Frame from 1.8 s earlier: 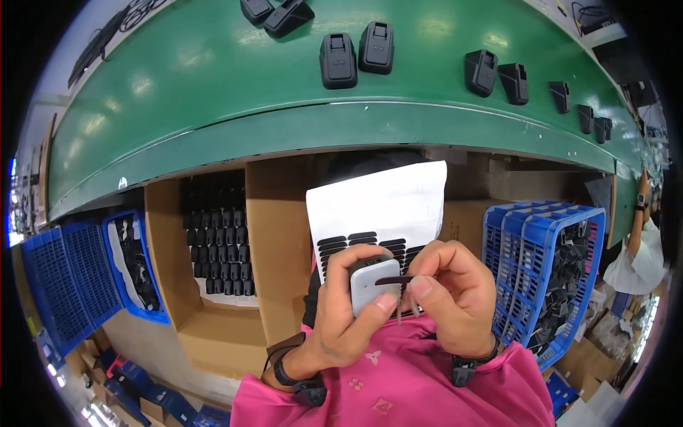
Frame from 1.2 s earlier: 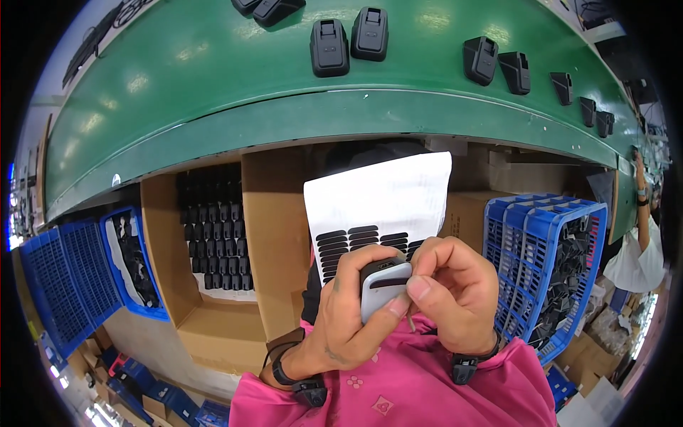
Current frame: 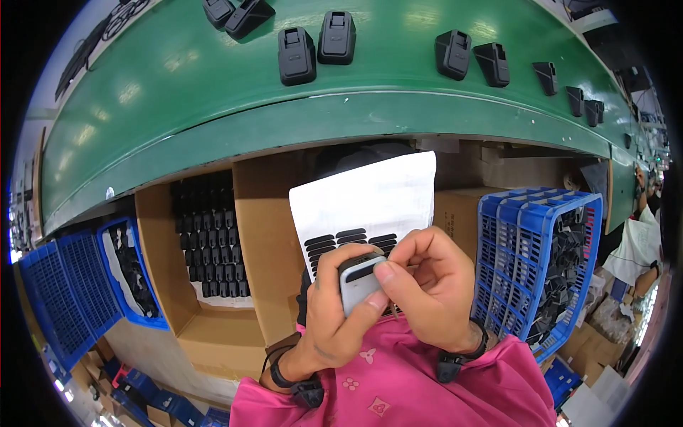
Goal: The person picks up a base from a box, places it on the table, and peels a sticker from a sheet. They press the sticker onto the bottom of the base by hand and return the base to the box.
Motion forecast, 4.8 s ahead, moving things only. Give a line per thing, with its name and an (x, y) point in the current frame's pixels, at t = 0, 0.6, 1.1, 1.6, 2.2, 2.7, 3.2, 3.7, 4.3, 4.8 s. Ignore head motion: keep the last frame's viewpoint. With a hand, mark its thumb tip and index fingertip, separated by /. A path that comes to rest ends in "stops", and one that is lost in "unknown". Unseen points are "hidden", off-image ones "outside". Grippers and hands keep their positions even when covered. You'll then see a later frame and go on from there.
black base with silver bottom: (362, 282) (192, 284) (155, 280) (198, 292) hidden hidden hidden hidden hidden hidden
black base with silver bottom: (218, 11) (218, 11) (218, 11) (218, 11) (218, 11) (218, 11) (263, 8) outside (260, 18) (255, 254)
black base with silver bottom: (249, 18) (249, 18) (249, 18) (249, 18) (249, 18) (249, 18) (249, 18) outside outside (468, 5)
left hand: (379, 293)/(364, 247) (307, 254)/(287, 215) (151, 279)/(152, 275) (201, 295)/(196, 293) (195, 291)/(196, 288) (233, 45)/outside outside outside (269, 18)/(242, 5) (258, 273)/(243, 207)
right hand: (389, 271)/(394, 258) (340, 267)/(351, 260) (520, 130)/(496, 130) (533, 106)/(527, 118) (509, 132)/(518, 128) (508, 114)/(495, 117) (319, 132)/(320, 64) (389, 25)/outside (360, 1)/outside (488, 50)/(487, 35)

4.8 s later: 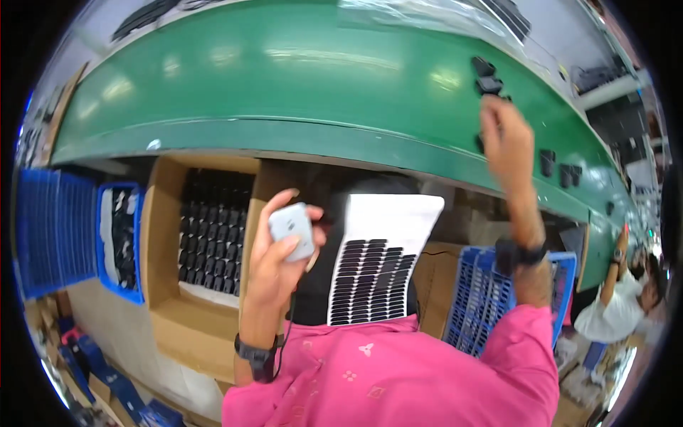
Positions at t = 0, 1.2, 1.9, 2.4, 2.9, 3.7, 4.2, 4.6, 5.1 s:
black base with silver bottom: (291, 232) (351, 256) (379, 279) (382, 279) (383, 280) (380, 280) (378, 282) (364, 279) (357, 314)
white sheet of black stickers: (379, 256) (371, 238) (367, 234) stops
black strip sticker: hidden (378, 253) (389, 265) (385, 269) (386, 273) (382, 272) (380, 274) (361, 264) hidden
left hand: (299, 240)/(292, 194) (356, 260)/(351, 222) (380, 283)/(379, 249) (386, 288)/(387, 256) (386, 290)/(386, 257) (385, 292)/(384, 257) (382, 294)/(380, 257) (368, 282)/(363, 253) (359, 332)/(362, 288)
right hand: (488, 124)/(489, 113) (387, 261)/(394, 252) (410, 265)/(410, 265) (406, 268)/(408, 270) (406, 272)/(408, 271) (401, 273)/(405, 272) (399, 275)/(404, 272) (408, 265)/(413, 256) (376, 330)/(379, 311)

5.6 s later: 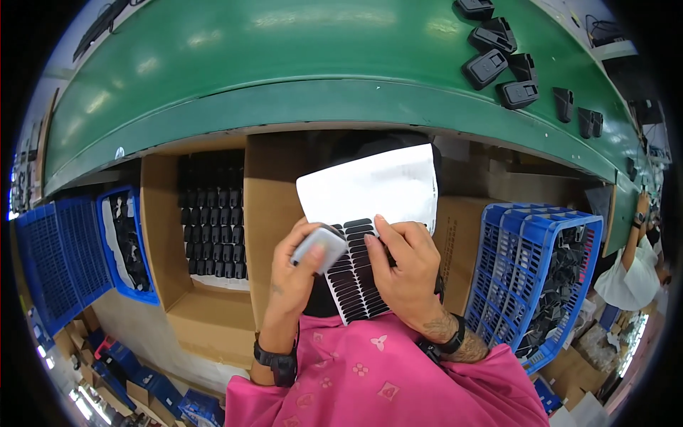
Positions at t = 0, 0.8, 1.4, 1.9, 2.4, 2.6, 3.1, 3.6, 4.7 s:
black base with silver bottom: (320, 248) (323, 256) (315, 254) (322, 274) (381, 286) (383, 287) (382, 287) (376, 289) (195, 274)
black strip sticker: hidden (360, 249) (361, 238) (402, 270) (389, 286) (390, 286) (387, 285) (379, 285) hidden
left hand: (321, 251)/(331, 236) (329, 263)/(336, 239) (308, 258)/(316, 236) (326, 280)/(328, 238) (386, 301)/(380, 248) (385, 306)/(382, 251) (391, 301)/(381, 251) (384, 301)/(373, 252) (201, 275)/(191, 275)
right hand: (377, 239)/(380, 220) (376, 239)/(380, 232) (379, 244)/(383, 241) (414, 275)/(416, 266) (415, 291)/(416, 279) (416, 290)/(417, 279) (411, 289)/(415, 279) (400, 286)/(411, 282) (532, 114)/(524, 120)

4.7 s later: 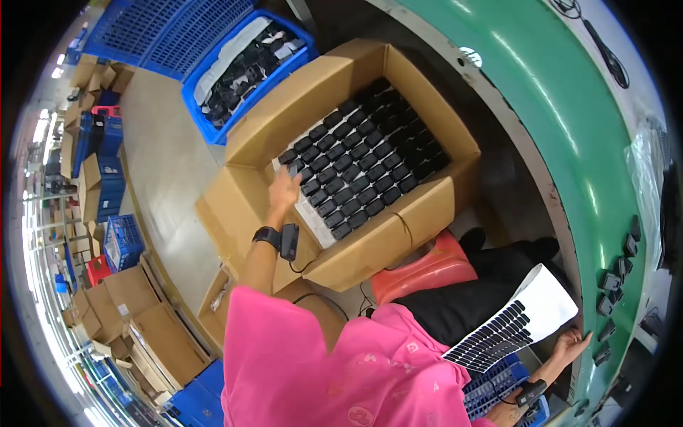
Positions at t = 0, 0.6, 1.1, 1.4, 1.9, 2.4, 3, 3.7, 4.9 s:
black base with silver bottom: (295, 170) (328, 239) (325, 243) hidden hidden hidden hidden hidden hidden
black base with silver bottom: (622, 309) (622, 309) (622, 309) (622, 309) (624, 296) (536, 365) (536, 335) (522, 342) (547, 371)
black base with silver bottom: (615, 325) (615, 325) (615, 325) (615, 325) (611, 307) (600, 275) stops
left hand: (301, 177)/(288, 166) (320, 242)/(322, 241) (307, 228)/(310, 224) (313, 236)/(309, 237) (439, 204)/(437, 198) (507, 370)/(531, 337) (517, 338)/(519, 299) (500, 342)/(513, 311) (533, 358)/(540, 326)
right hand: (592, 330)/(586, 329) (597, 338)/(591, 336) (594, 333)/(590, 327) (588, 336)/(571, 347) (609, 265)/(604, 276) (517, 363)/(505, 348) (523, 367)/(528, 364) (511, 336)/(523, 334) (551, 362)/(545, 360)

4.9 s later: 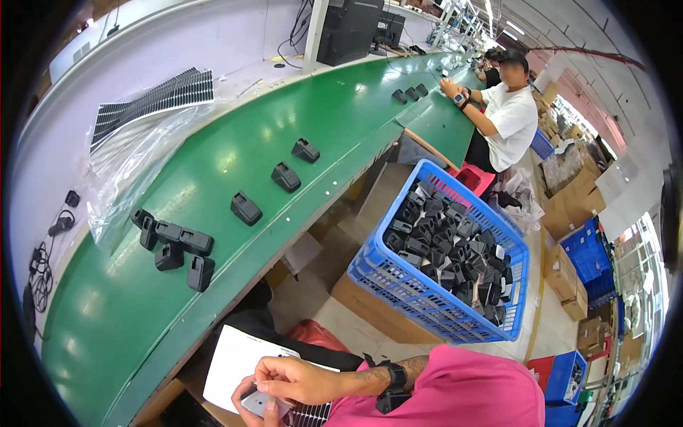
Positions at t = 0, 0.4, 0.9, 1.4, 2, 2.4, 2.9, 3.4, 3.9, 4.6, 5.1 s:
black base with silver bottom: (265, 402) (266, 402) (264, 400) (266, 395) (292, 394) (295, 393) (295, 398) (279, 398) (305, 421) (271, 422) (273, 424)
black strip sticker: hidden (249, 393) (249, 393) (254, 395) (260, 398) (262, 398) (264, 399) (250, 394) hidden hidden hidden
left hand: (270, 399)/(249, 380) (270, 396)/(254, 380) (267, 394)/(251, 378) (268, 395)/(248, 375) (274, 402)/(257, 382) (275, 402)/(257, 381) (282, 404)/(261, 384) (263, 401)/(248, 382) outside/(282, 412) (265, 425)/(259, 407) (268, 426)/(261, 410)
right hand: (262, 385)/(266, 387) (263, 388)/(267, 386) (263, 388)/(265, 385) (266, 384)/(268, 382) (269, 392)/(273, 388) (271, 392)/(272, 386) (274, 392)/(275, 388) (285, 380)/(291, 377) (305, 416)/(290, 406) (261, 393)/(258, 389) (261, 394)/(260, 389)

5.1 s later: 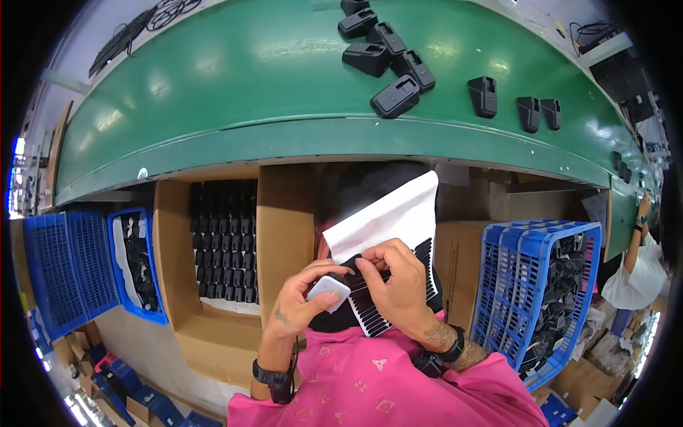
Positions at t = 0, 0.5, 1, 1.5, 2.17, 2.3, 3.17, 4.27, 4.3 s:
black base with silver bottom: (329, 291) (317, 300) (377, 300) (375, 301) (374, 301) (373, 301) (364, 291) stops
black strip sticker: (355, 263) (378, 282) (381, 300) (378, 300) (376, 300) (376, 299) (365, 283) stops
left hand: (338, 297)/(343, 273) (322, 303)/(313, 269) (381, 314)/(373, 265) (383, 317)/(373, 267) (381, 316)/(370, 268) (382, 317)/(371, 268) (372, 301)/(362, 257) stops
right hand: (367, 261)/(373, 256) (396, 283)/(399, 282) (405, 300)/(413, 299) (401, 300)/(413, 297) (399, 300)/(405, 296) (398, 300)/(406, 296) (390, 285)/(393, 283) stops

